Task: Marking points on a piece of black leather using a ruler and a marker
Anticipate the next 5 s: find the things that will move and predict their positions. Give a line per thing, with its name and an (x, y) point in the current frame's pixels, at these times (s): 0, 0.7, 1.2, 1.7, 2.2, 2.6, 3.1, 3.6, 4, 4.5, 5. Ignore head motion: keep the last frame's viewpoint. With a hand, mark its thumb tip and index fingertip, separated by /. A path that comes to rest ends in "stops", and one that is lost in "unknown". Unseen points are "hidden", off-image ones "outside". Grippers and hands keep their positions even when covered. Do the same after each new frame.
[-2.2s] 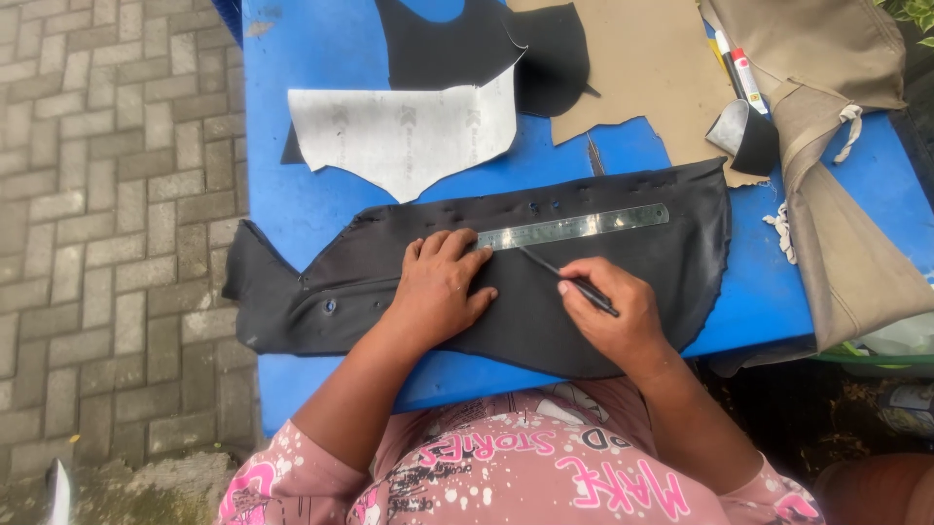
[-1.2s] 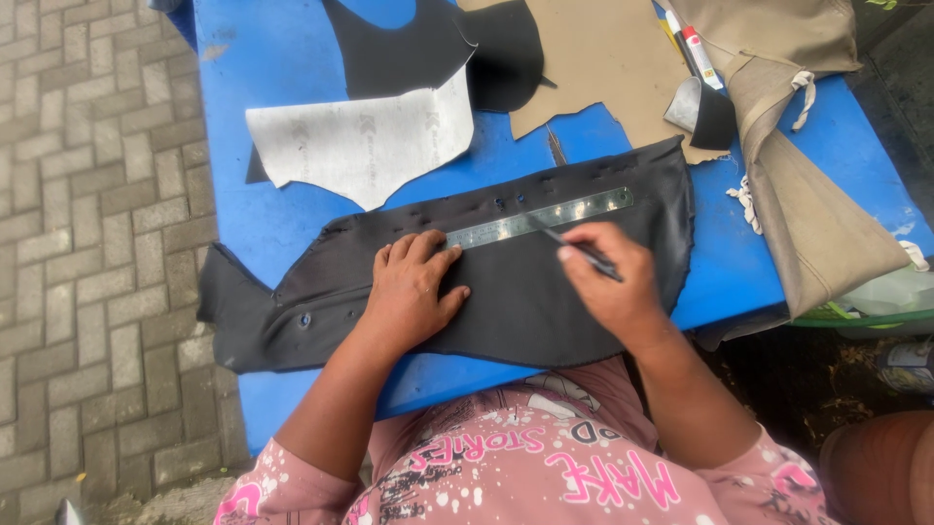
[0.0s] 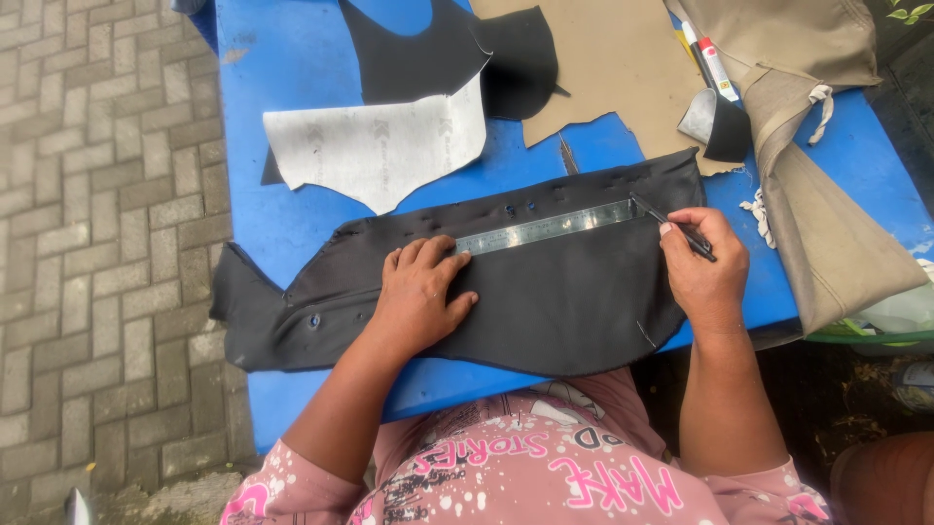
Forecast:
black pen: (676, 229) (511, 284) (611, 262) (684, 247) (526, 262) (534, 246) (659, 232) (587, 260) (614, 262) (625, 270) (607, 261)
left hand: (471, 298)/(466, 257) (472, 297)/(461, 248) (470, 297)/(462, 252) (470, 297)/(462, 252) (471, 297)/(462, 252) (471, 298)/(461, 253) (472, 297)/(462, 253) (471, 292)/(462, 252) (446, 277)/(428, 240) (421, 274)/(413, 254) (417, 272)/(413, 254)
right hand: (670, 229)/(672, 220) (503, 285)/(501, 277) (604, 265)/(603, 254) (680, 245)/(682, 236) (519, 264)/(515, 254) (527, 249)/(526, 240) (651, 231)/(652, 223) (577, 267)/(575, 256) (606, 261)/(609, 255) (620, 269)/(620, 264) (594, 259)/(596, 253)

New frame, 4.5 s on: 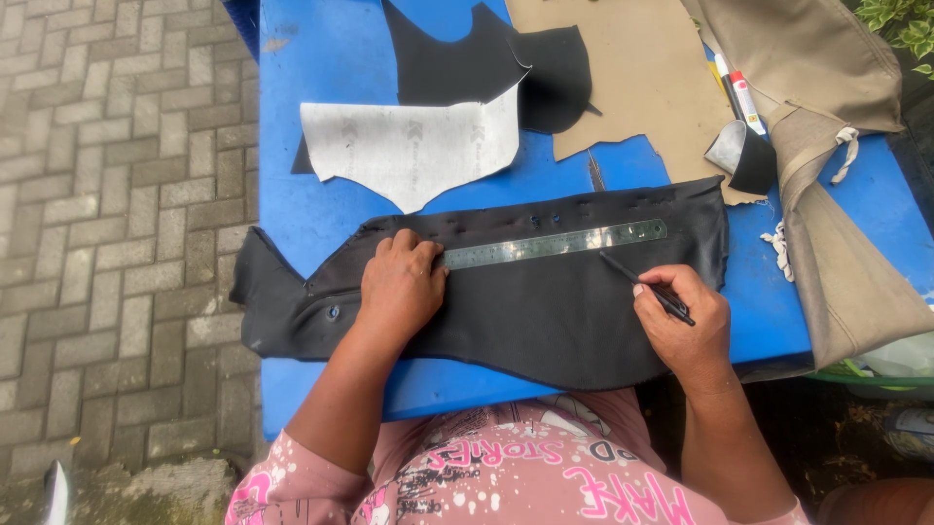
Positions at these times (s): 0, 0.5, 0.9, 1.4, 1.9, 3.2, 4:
black pen: (647, 289) (631, 278) (509, 253) (520, 250) (678, 238) (478, 283) (696, 264)
left hand: (441, 274)/(435, 254) (437, 272)/(435, 255) (429, 270)/(425, 252) (428, 270)/(426, 254) (427, 268)/(427, 254) (421, 258)/(426, 248) (418, 257)/(425, 250)
right hand: (642, 287)/(642, 282) (618, 275)/(621, 269) (503, 256)/(503, 246) (513, 252)/(511, 247) (663, 235)/(662, 226) (475, 286)/(470, 277) (690, 264)/(693, 254)

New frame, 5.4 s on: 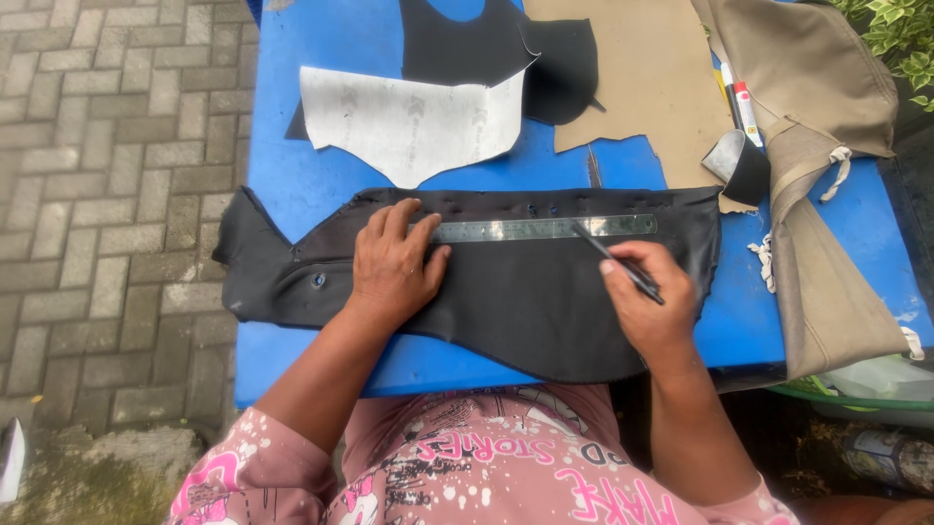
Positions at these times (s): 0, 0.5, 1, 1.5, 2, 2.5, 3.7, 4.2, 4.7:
black pen: (617, 264) (571, 244) (688, 250) (647, 274) (558, 277) (646, 279) (627, 277) (675, 276) (548, 280)
left hand: (444, 250)/(435, 220) (480, 294)/(475, 246) (476, 288)/(472, 246) (487, 269)/(483, 226) (489, 223)/(489, 187) (489, 224)/(489, 187) (491, 234)/(498, 228) (482, 230)/(490, 223) (480, 235)/(481, 216)
right hand: (607, 264)/(609, 253) (562, 247)/(563, 237) (681, 250)/(683, 241) (627, 269)/(633, 258) (551, 281)/(553, 270) (642, 272)/(646, 268) (620, 274)/(626, 271) (673, 270)/(679, 268) (538, 284)/(542, 275)

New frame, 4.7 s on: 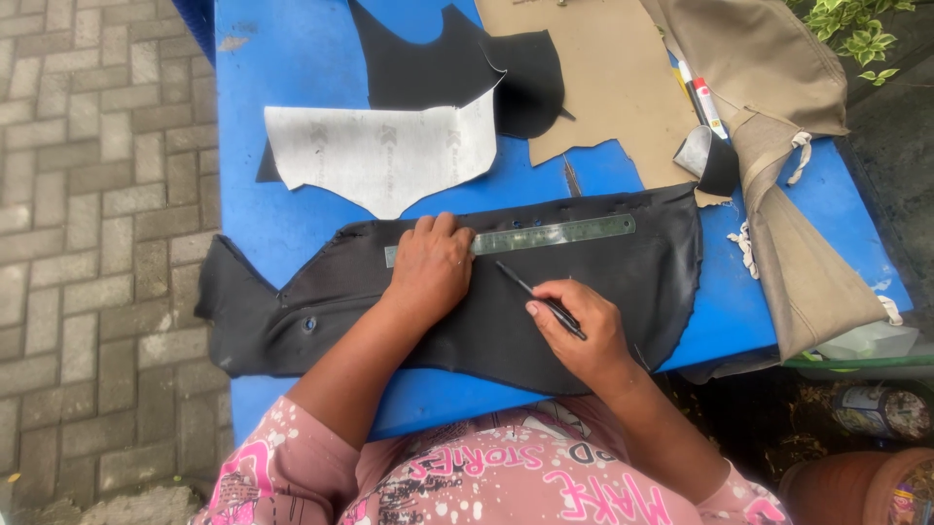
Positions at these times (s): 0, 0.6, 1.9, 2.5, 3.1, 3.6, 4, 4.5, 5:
black pen: (540, 299) (578, 289) (548, 282) (664, 266) (476, 298) (558, 279) (654, 266) (530, 297) (518, 285)
left hand: (465, 258)/(464, 239) (469, 258)/(466, 240) (469, 246)/(478, 236) (467, 244)/(478, 243) (446, 235)/(468, 234) stops
right hand: (530, 303)/(533, 294) (571, 291)/(573, 283) (539, 285)/(542, 276) (658, 262)/(664, 260) (466, 300)/(462, 288) (550, 286)/(551, 275) (645, 265)/(652, 259) (519, 304)/(521, 293) (511, 287)/(513, 278)

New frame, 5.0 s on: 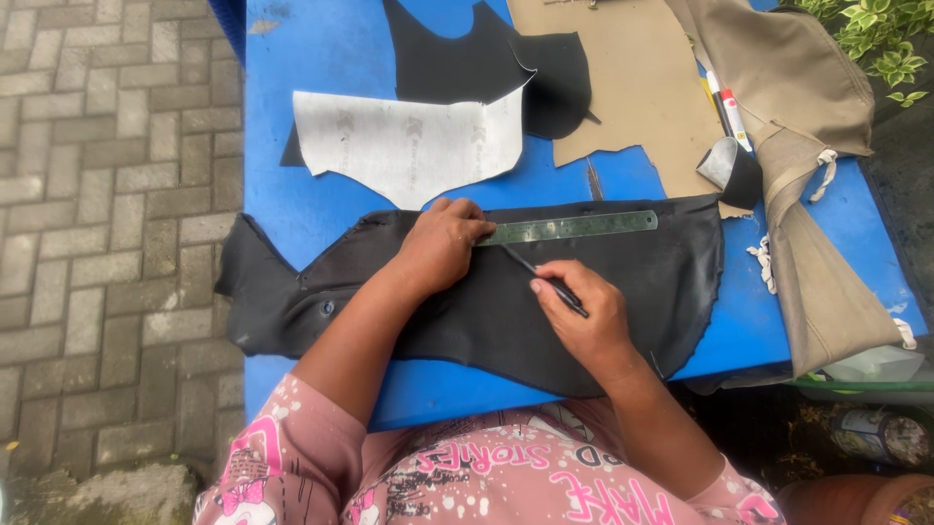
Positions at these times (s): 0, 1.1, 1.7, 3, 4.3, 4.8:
black pen: (544, 280) (575, 288) (522, 278) (617, 275) (646, 263) (676, 256)
right hand: (537, 282)/(539, 273) (567, 290)/(569, 281) (514, 277)/(514, 270) (606, 274)/(612, 270) (639, 257)/(644, 253) (670, 252)/(675, 248)

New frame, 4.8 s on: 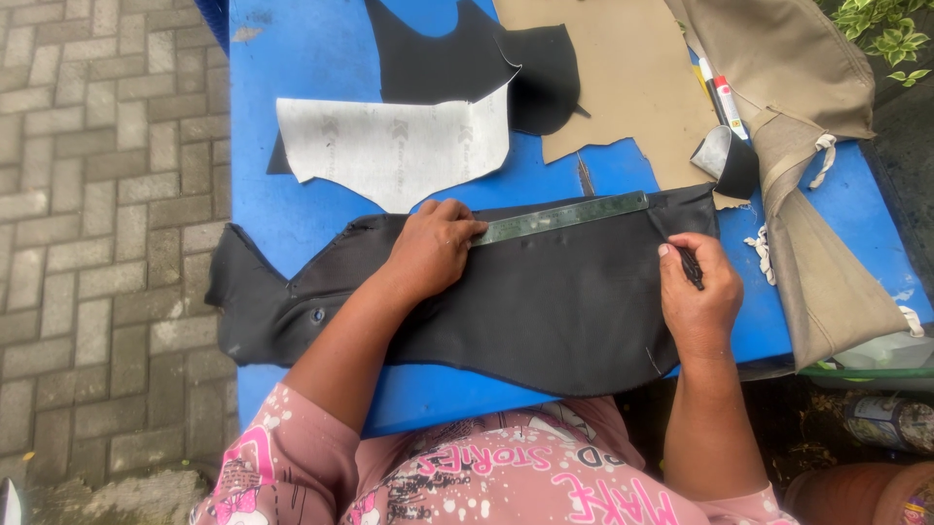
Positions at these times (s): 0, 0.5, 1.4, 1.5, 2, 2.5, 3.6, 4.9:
black pen: (673, 249) (555, 284) (642, 253) (652, 250) (668, 244) (522, 285) (665, 244) (634, 251)
right hand: (667, 246)/(671, 242) (543, 287)/(546, 278) (633, 251)/(637, 245) (642, 248)/(647, 242) (659, 241)/(664, 237) (511, 288)/(510, 278) (656, 242)/(662, 236) (624, 251)/(629, 243)

